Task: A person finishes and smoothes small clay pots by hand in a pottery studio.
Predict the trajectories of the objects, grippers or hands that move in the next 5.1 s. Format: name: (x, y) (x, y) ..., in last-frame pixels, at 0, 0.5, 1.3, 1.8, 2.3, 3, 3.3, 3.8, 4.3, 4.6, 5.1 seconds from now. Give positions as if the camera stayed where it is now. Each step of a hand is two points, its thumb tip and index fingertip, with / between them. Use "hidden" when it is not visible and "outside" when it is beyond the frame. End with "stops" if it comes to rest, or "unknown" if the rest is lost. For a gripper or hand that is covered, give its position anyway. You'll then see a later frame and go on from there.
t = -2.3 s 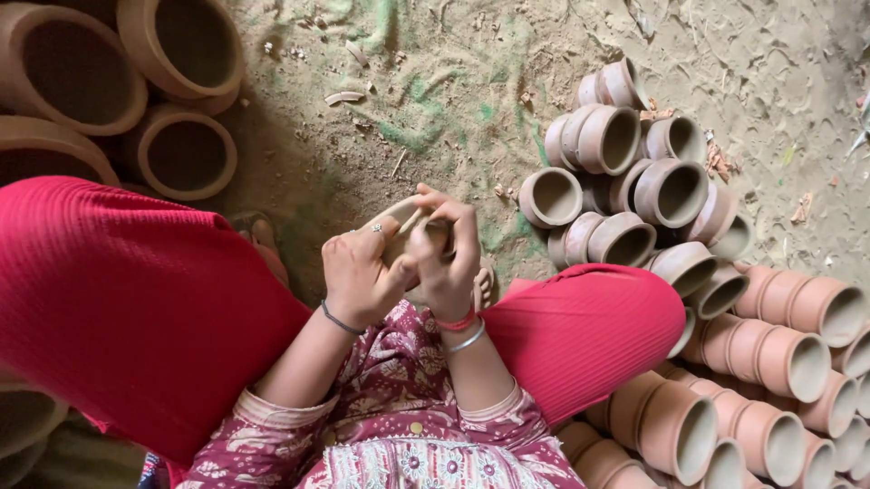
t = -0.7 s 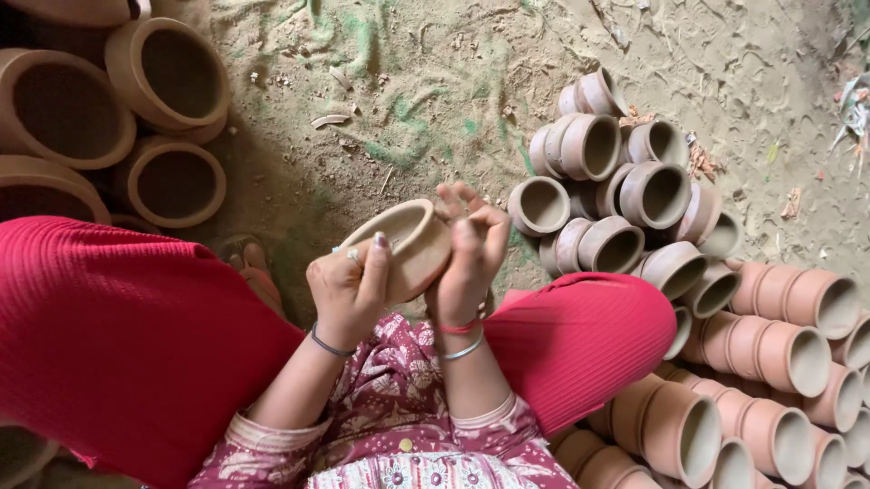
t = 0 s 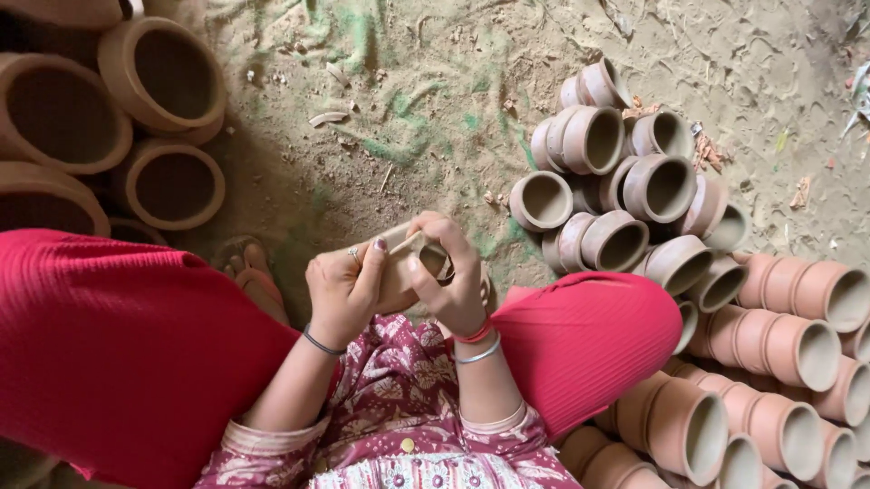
small clay pot: (401, 269) (402, 271) (400, 277) (383, 277) (391, 282) (397, 282) (390, 285) stops
metal ring scraper: (435, 261) (459, 270) (431, 279) (414, 284) (442, 287) (452, 288) (436, 297) (435, 286) (433, 275) (429, 285) (443, 300)
left hand: (381, 245)/(376, 273) (365, 241)/(370, 280) (398, 261)/(391, 269) (383, 253)/(384, 268) (382, 257)/(382, 281) (419, 280)/(384, 300) (405, 273)/(379, 293) (402, 279)/(389, 305) (381, 258)/(374, 281) (381, 256)/(381, 247) (387, 259)/(379, 262)
right hand: (411, 265)/(419, 245) (453, 257)/(448, 249) (448, 219)/(446, 217) (398, 277)/(409, 257) (426, 281)/(433, 268) (445, 274)/(450, 268) (430, 299)/(436, 292) (431, 267)/(437, 259) (415, 283)/(421, 271) (411, 271)/(417, 264) (428, 292)/(433, 283)

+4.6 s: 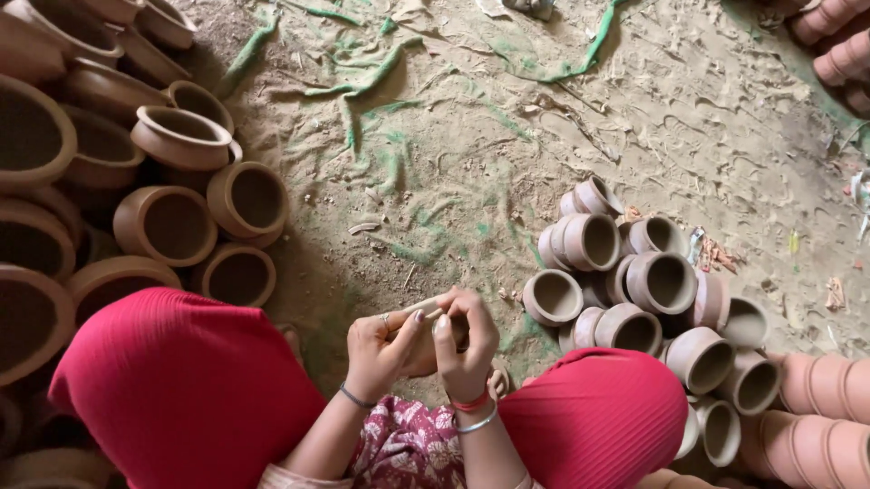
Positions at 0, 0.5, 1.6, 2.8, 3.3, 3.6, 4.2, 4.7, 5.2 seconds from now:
small clay pot: (419, 336) (423, 331) (427, 357) (431, 346) (425, 354) (426, 345) (438, 309) (438, 313) (433, 316)
metal ring scraper: (457, 331) (468, 342) (453, 346) (462, 341) (466, 342) (462, 333) hidden hidden (489, 289)
left hand: (419, 316)/(419, 311) (424, 318)/(418, 323) (431, 331)/(426, 331) (439, 330)/(434, 323) (435, 332)/(426, 325) (431, 321)/(416, 334) (458, 346)/(467, 311) (402, 322)/(415, 274) (396, 315)/(403, 274)
right hand: (443, 319)/(447, 315) (456, 334)/(460, 328) (437, 341)/(441, 330) (449, 330)/(449, 320) (451, 332)/(456, 328) (453, 314)/(455, 311) (439, 287)/(437, 276) (476, 273)/(467, 252) (491, 304)/(490, 272)

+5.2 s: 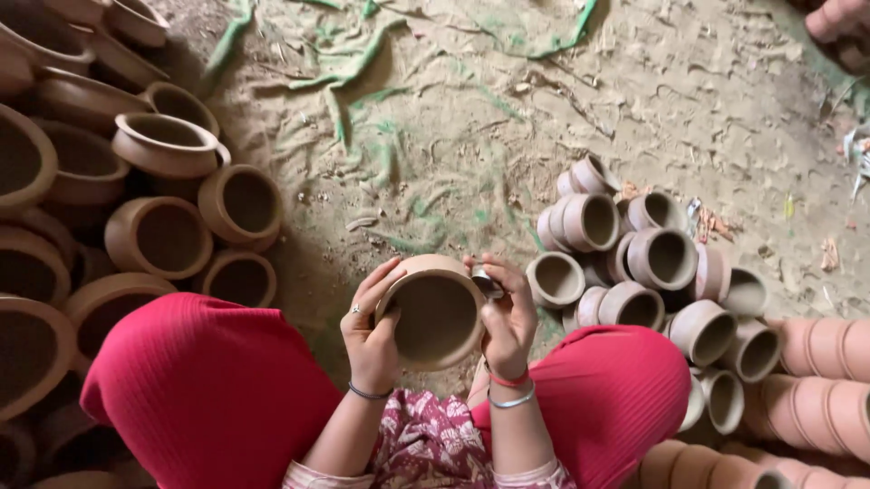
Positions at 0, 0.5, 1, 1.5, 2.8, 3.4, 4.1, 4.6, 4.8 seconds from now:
small clay pot: (432, 312) (432, 323) (437, 332) (431, 328) (402, 306) (390, 305) (403, 311) (421, 312) (442, 338)
metal ring scraper: (487, 283) (483, 298) (486, 299) (493, 313) hidden hidden hidden hidden hidden
left hand: (396, 314)/(400, 273) (401, 325)/(406, 285) (396, 338)/(413, 291) (392, 336)/(406, 286) (376, 325)/(379, 252) (353, 322)/(366, 252) (383, 338)/(393, 253) (393, 324)/(405, 262) (430, 343)/(432, 277)
right hand: (490, 297)/(487, 265) (477, 305)/(476, 279) (487, 299)/(491, 270) (492, 315)/(492, 308) (436, 320)/(430, 275) (429, 329)/(435, 274) (438, 321)/(448, 270) (444, 362)/(456, 297) (481, 329)/(503, 266)

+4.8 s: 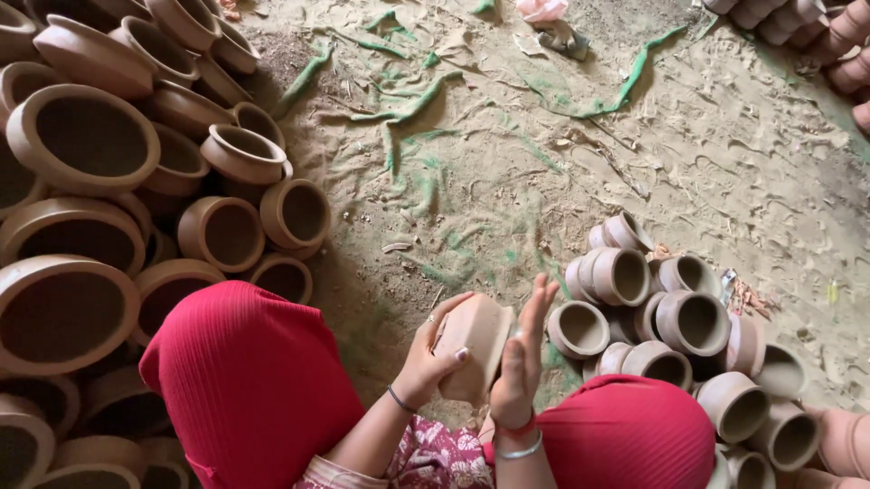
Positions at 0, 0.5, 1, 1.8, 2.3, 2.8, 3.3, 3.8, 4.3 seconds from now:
small clay pot: (473, 348) (429, 320) (449, 336) (472, 358) (485, 352) (467, 356) (465, 322) (463, 319) (468, 345)
metal ring scraper: hidden hidden hidden hidden (519, 329) (519, 313) (481, 333) (483, 334) (483, 359)
left hand: (462, 351)/(467, 293) (406, 323)/(423, 268) (416, 333)/(450, 283) (471, 356)/(465, 302) (481, 393)/(465, 288) (477, 346)/(466, 346) (454, 323)/(455, 329) (459, 319)/(458, 329) (452, 326)/(449, 326)
right hand: (513, 340)/(538, 285) (465, 340)/(470, 290) (495, 319)/(515, 279) (509, 338)/(516, 298) (529, 319)/(502, 284) (534, 307)/(511, 284) (466, 339)/(491, 299) (460, 340)/(478, 302) (469, 371)/(475, 335)

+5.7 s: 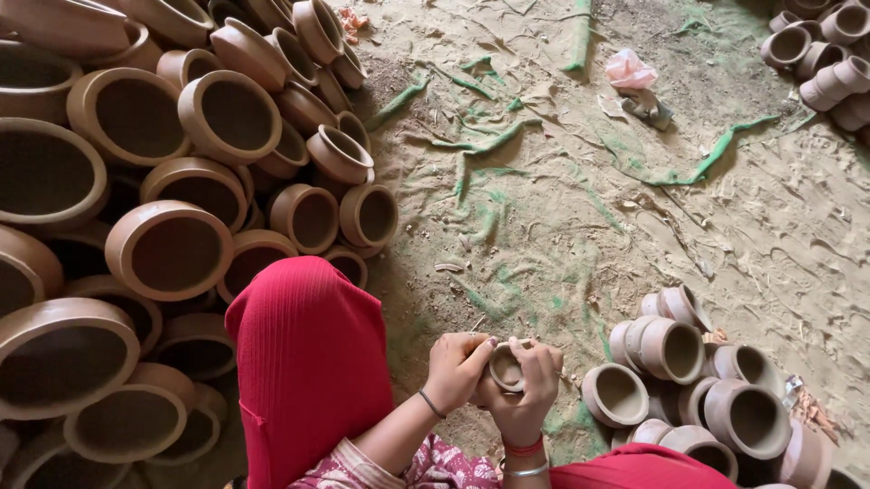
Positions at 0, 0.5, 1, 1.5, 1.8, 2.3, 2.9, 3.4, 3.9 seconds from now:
small clay pot: (495, 372) (499, 364) (500, 360) (491, 372) (497, 340) (504, 338) (497, 342) (491, 336) (535, 363)
metal ring scraper: (510, 368) (507, 380) (501, 391) (511, 364) (528, 355) (515, 353) (512, 378) (513, 376) hidden
left hand: (494, 341)/(492, 351) (488, 336)/(488, 343) (483, 328)/(489, 336) (492, 336)/(488, 347) (483, 318)/(471, 334) (484, 313)/(479, 339) (478, 313)/(476, 338) (470, 307)/(479, 318) (517, 358)/(508, 369)
right hand: (488, 367)/(513, 341) (487, 384)/(510, 358) (483, 392)/(499, 379) (494, 365)/(511, 350) (509, 354)/(532, 331) (490, 349)/(520, 326) (491, 373)/(511, 351) (488, 379)/(506, 356) (583, 353)/(560, 326)

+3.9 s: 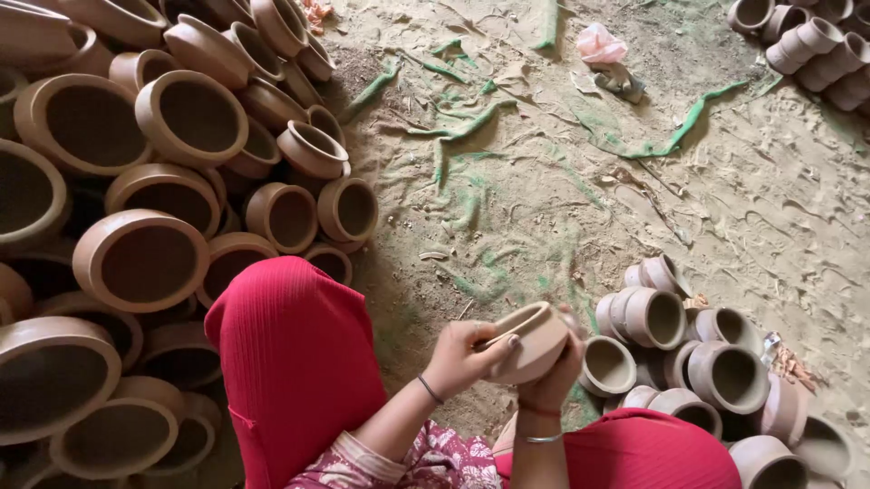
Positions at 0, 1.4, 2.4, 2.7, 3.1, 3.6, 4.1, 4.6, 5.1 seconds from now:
small clay pot: (526, 344) (493, 322) (486, 330) (478, 332) (500, 335) (490, 333) (477, 338) (470, 324) (492, 339)
metal ring scraper: hidden (508, 355) (503, 348) (503, 360) (558, 322) (547, 355) (532, 346) (525, 337) (537, 328)
left hand: (508, 340)/(499, 351) (465, 303)/(468, 341) (456, 304)/(466, 338) (442, 290)/(471, 300) (450, 296)/(486, 300) (458, 331)/(506, 316) (465, 341)/(490, 313) (482, 360)/(491, 333) (498, 388)/(518, 357)
right hand: (572, 331)/(549, 305) (484, 358)/(509, 327) (470, 356)/(502, 323) (479, 357)/(501, 331) (566, 329)/(558, 301) (537, 364)/(544, 327) (525, 353)/(524, 315) (522, 333)/(513, 313) (543, 362)/(533, 304)

